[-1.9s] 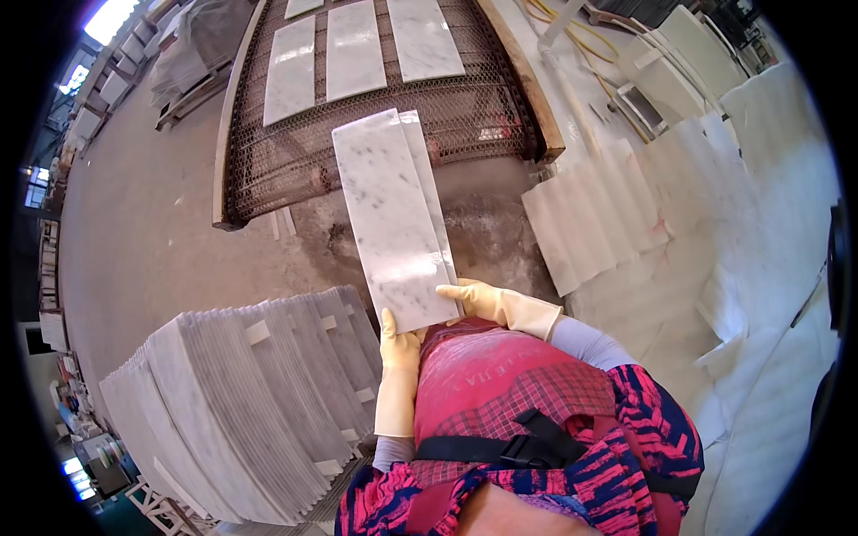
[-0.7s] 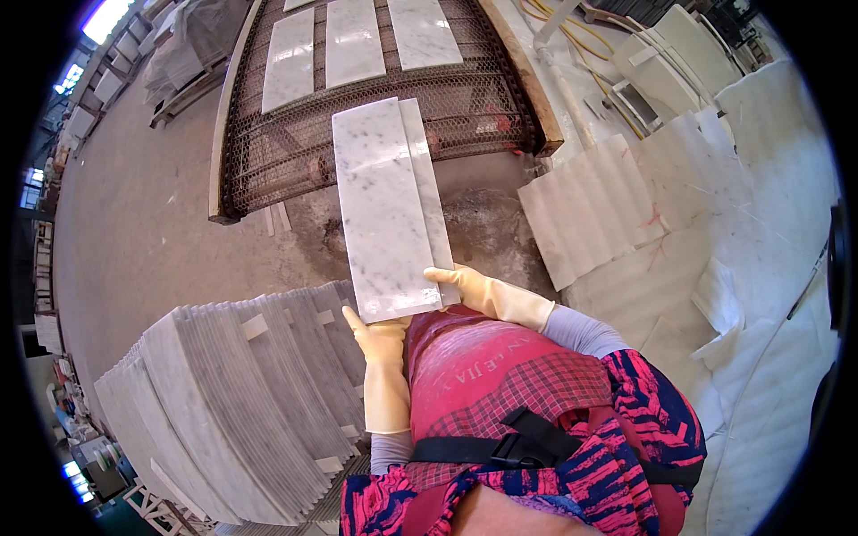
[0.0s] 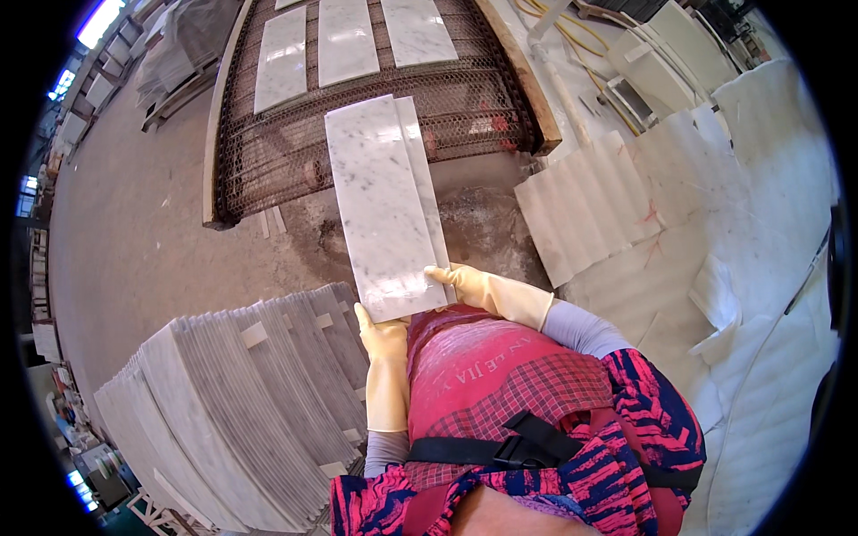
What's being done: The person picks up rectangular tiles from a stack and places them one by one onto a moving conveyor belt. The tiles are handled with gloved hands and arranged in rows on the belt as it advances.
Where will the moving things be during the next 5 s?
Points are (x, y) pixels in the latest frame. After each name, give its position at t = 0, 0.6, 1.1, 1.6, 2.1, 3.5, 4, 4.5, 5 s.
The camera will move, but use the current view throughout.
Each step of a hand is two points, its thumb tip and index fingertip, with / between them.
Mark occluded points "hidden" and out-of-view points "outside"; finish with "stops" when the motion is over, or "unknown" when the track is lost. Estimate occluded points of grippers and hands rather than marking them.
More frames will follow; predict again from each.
white marble tile with dark speckles: (381, 209) (380, 206) (374, 210) (361, 207) (357, 213) (348, 211) (334, 207) (337, 204) (337, 194)
white marble tile with faint veins: hidden hidden (382, 201) (381, 198) (385, 194) (385, 188) (389, 181) (386, 177) (389, 172)
white marble tile with grey veins: (405, 202) (402, 201) (398, 199) (398, 194) (404, 188) (402, 184) (407, 175) (404, 171) (409, 166)
left hand: (387, 304)/(370, 294) (359, 301)/(382, 291) (387, 305)/(382, 287) (385, 304)/(382, 289) (354, 303)/(371, 304) (342, 293)/(354, 277) (314, 285)/(318, 271) (310, 283)/(319, 261) (311, 279)/(320, 256)
right hand: (427, 267)/(417, 278) (426, 258)/(413, 276) (431, 255)/(409, 268) (422, 249)/(411, 266) (427, 245)/(426, 256) (423, 248)/(421, 242) (438, 235)/(434, 230) stops

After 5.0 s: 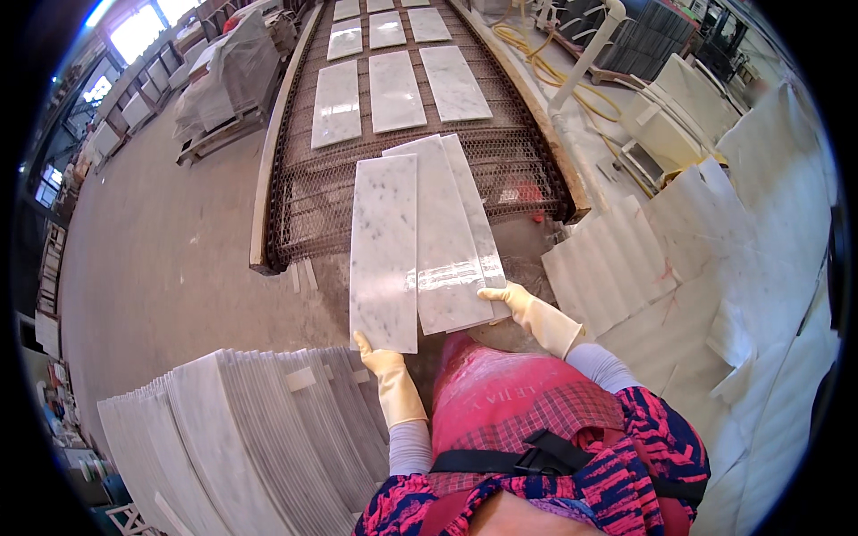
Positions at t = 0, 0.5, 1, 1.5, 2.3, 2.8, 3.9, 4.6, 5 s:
white marble tile with dark speckles: (385, 252) (384, 247) (369, 246) (330, 239) (339, 246) (341, 249) (342, 244) stops
white marble tile with faint veins: (440, 233) (438, 232) (431, 233) (427, 230) (424, 229) (421, 230) (416, 227) stops
white marble tile with grey veins: (459, 229) (456, 229) (450, 229) (448, 228) (445, 228) (441, 229) (441, 227) stops
left hand: (354, 332)/(363, 311) (358, 324)/(364, 308) (355, 314)/(352, 301) (321, 302)/(319, 291) (338, 320)/(337, 312) (340, 323)/(337, 314) (335, 324)/(344, 308) (342, 318)/(350, 305) (347, 320)/(355, 306)
right hand: (480, 292)/(477, 286) (478, 290)/(474, 288) (472, 286)/(468, 284) (471, 283)/(469, 284) (467, 281)/(466, 283) (462, 281)/(464, 283) (461, 274)/(461, 289) (456, 270)/(454, 281) (455, 269)/(456, 280)

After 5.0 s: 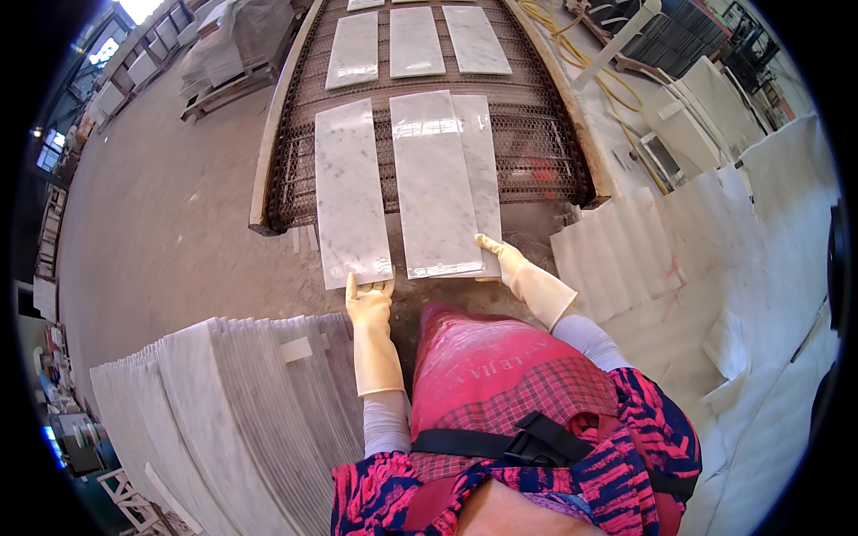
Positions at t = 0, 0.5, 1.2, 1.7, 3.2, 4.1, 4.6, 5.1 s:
white marble tile with dark speckles: (350, 192) (348, 171) stops
white marble tile with faint veins: (434, 184) (432, 184) (421, 188) (427, 183) (436, 165) (437, 159) (437, 153) (441, 149)
white marble tile with grey veins: (460, 186) (458, 185) (478, 179) (485, 172) (496, 160) (516, 153) stops
left hand: (351, 282)/(360, 267) (373, 280)/(387, 266) (406, 280)/(393, 269) (406, 276)/(410, 268) (403, 259)/(413, 257) (398, 256)/(413, 258) (397, 246)/(414, 249) (406, 240)/(417, 233)
right hand: (478, 235)/(476, 247) (478, 234)/(473, 248) (502, 225)/(496, 227) (517, 216)/(507, 220) (519, 213)/(508, 214) (542, 203)/(529, 204) stops

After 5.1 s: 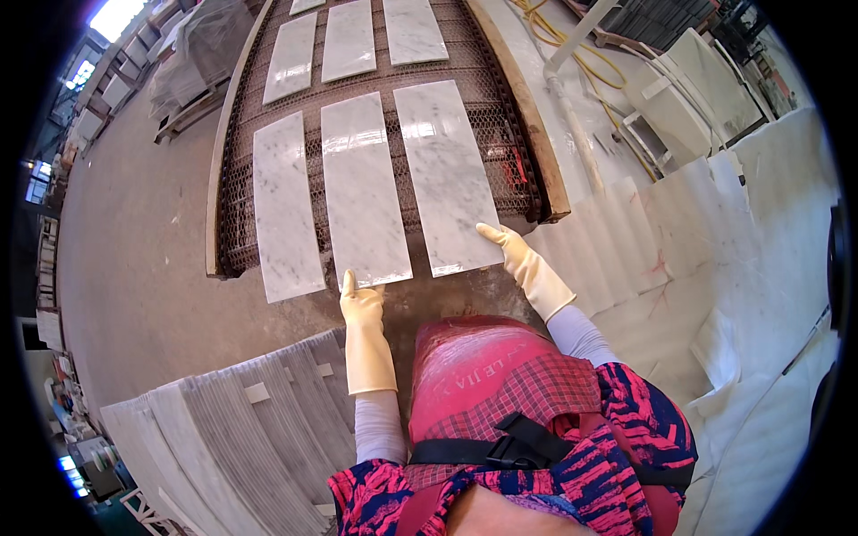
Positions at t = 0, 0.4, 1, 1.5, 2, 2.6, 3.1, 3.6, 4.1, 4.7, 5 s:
left hand: (347, 274)/(359, 264) (361, 279)/(378, 263) (315, 282)/(325, 266) (311, 284)/(322, 268) (314, 318)/(327, 302) (307, 348)/(329, 350) (310, 377)/(331, 376) (329, 373)/(348, 371) (381, 401)/(382, 392) (411, 457)/(405, 447) (425, 516)/(420, 508)
right hand: (480, 225)/(469, 226) (495, 231)/(480, 237) (560, 262)/(542, 261) (565, 276)/(548, 274) (536, 294)/(528, 299) (478, 233)/(459, 249) (455, 222)/(440, 234) (449, 224)/(433, 236) (465, 298)/(460, 301) (502, 329)/(500, 331) (468, 377)/(470, 373)

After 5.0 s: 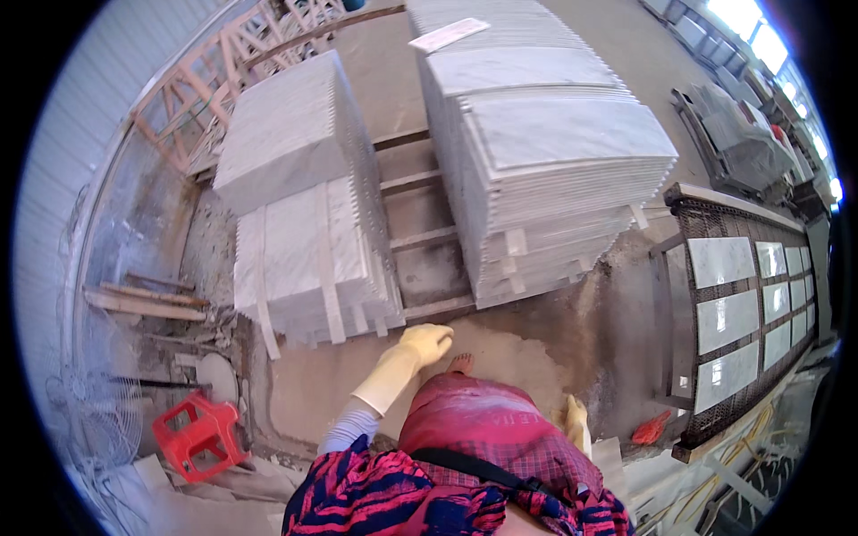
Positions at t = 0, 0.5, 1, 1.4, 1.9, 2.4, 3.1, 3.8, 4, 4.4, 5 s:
bunch of white marble tiles: hidden (280, 177) (280, 177) (280, 177) (280, 177) (286, 175) (283, 173) (281, 184) (283, 189) (289, 237) (300, 247)
left hand: (448, 340)/(448, 332) (360, 376)/(362, 366) (239, 246)/(243, 242) (223, 193)/(222, 199) (227, 181)/(229, 190) (226, 182)/(227, 190) (224, 184)/(224, 192) (219, 197)/(228, 197) (216, 205)/(227, 202) (214, 255)/(227, 258) (221, 266)/(237, 270)
right hand: (570, 393)/(565, 394) (512, 353)/(508, 355) (491, 351)/(490, 357) (397, 266)/(400, 266) (339, 178)/(350, 175) (332, 128)/(349, 136) (335, 133)/(344, 143) (340, 142)/(335, 152) (345, 147)/(340, 156) (375, 180)/(360, 202) (372, 194)/(359, 215)

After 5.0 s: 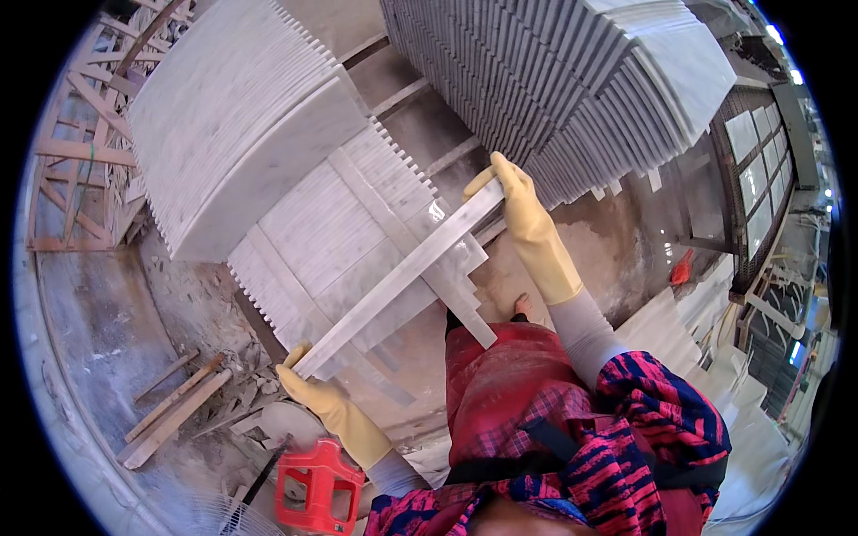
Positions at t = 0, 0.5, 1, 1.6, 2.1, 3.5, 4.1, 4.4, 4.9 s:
bunch of white marble tiles: (405, 279) (399, 272) (394, 272) (385, 261) (494, 327) (686, 252) (701, 211) (695, 202) (700, 203)
left hand: (278, 369)/(298, 354) (293, 336)/(300, 320) (289, 339)/(288, 324) (260, 337)/(265, 327) (360, 336)/(363, 335) (675, 172)/(656, 177) (659, 155)/(644, 167) (639, 175)/(632, 186) (651, 181)/(637, 189)
right hand: (496, 157)/(476, 192) (511, 152)/(465, 183) (512, 151)/(474, 174) (495, 141)/(471, 161) (611, 255)/(592, 263) (732, 284)/(713, 290) (754, 208)/(742, 212) (755, 181)/(744, 183) (752, 178)/(745, 180)

